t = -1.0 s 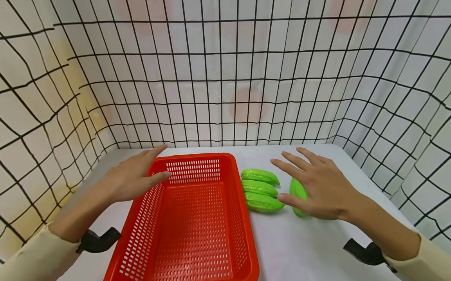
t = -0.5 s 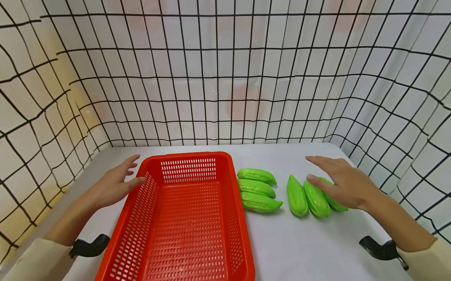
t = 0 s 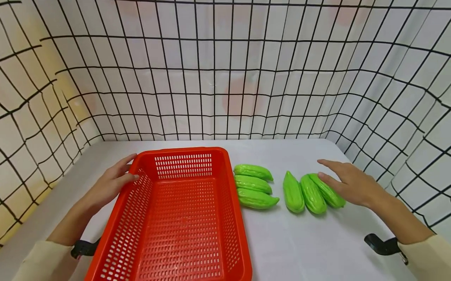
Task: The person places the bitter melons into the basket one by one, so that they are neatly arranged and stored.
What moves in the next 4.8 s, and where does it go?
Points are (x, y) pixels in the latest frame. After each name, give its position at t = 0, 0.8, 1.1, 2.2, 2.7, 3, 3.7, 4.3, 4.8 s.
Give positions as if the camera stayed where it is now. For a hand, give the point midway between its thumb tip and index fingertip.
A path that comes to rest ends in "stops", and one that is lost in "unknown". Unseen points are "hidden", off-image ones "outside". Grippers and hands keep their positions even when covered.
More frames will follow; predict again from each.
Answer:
green bitter melon: (328, 191) (328, 191) (328, 191) (328, 193) (332, 183) (327, 166) (279, 145) (230, 150) (205, 149)
right hand: (320, 168) (324, 175) (325, 179) (333, 187) (338, 184) (332, 171) (284, 154) (236, 157) (212, 154)

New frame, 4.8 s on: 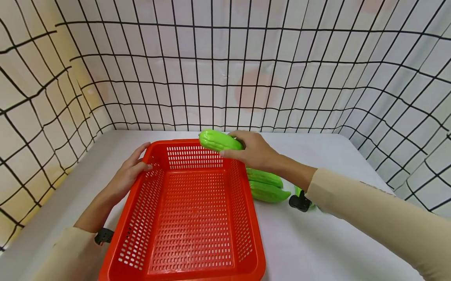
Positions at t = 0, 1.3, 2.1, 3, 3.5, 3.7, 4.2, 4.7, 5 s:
green bitter melon: (221, 142) (184, 151) (188, 168) (193, 171) (193, 171) (193, 171) (192, 172) (196, 171) (196, 171)
right hand: (225, 147) (194, 152) (199, 171) (203, 173) (203, 173) (203, 173) (204, 173) (215, 166) (228, 167)

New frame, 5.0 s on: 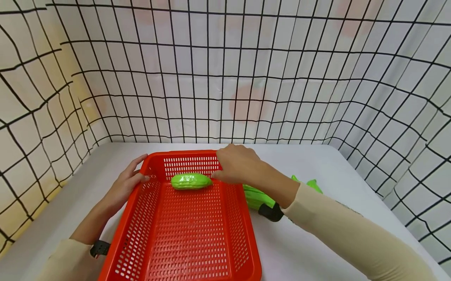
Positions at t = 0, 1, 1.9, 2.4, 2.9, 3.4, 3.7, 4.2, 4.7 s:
green bitter melon: (314, 187) (314, 187) (314, 187) (314, 187) (311, 196) (314, 196) (309, 188) (294, 179) (276, 167)
right hand: (223, 175) (278, 163) (313, 184) (317, 190) (317, 192) (319, 194) (314, 190) (300, 183) (285, 177)

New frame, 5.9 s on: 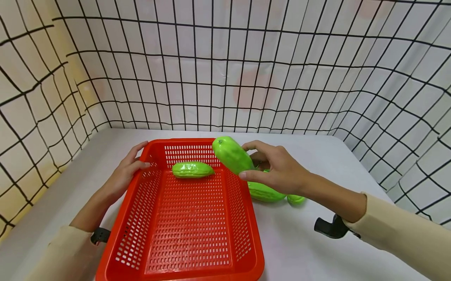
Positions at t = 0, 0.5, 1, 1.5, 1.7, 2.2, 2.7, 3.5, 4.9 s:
green bitter melon: (234, 157) (209, 151) (191, 151) (187, 163) (187, 168) (187, 177) (191, 184) stops
right hand: (242, 165) (219, 159) (202, 156) (198, 164) (198, 170) (202, 179) (202, 186) (201, 188) (208, 173)

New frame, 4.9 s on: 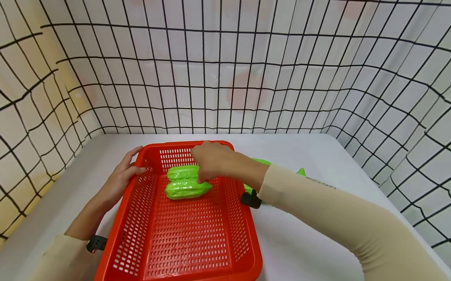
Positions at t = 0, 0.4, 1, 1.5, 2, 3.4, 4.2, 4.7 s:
green bitter melon: (301, 173) (301, 173) (301, 173) (301, 173) (301, 173) (296, 180) (268, 165) (244, 161)
right hand: (203, 175) (212, 173) (246, 163) (283, 162) (299, 169) (304, 173) (278, 164) (254, 164)

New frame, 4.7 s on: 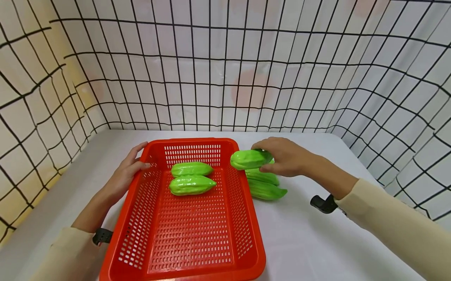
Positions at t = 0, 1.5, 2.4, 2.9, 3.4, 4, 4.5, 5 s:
green bitter melon: (252, 159) (192, 174) (177, 188) (185, 195) (187, 200) stops
right hand: (259, 162) (205, 180) (192, 195) (200, 194) (199, 200) (197, 200) (201, 194) (221, 166)

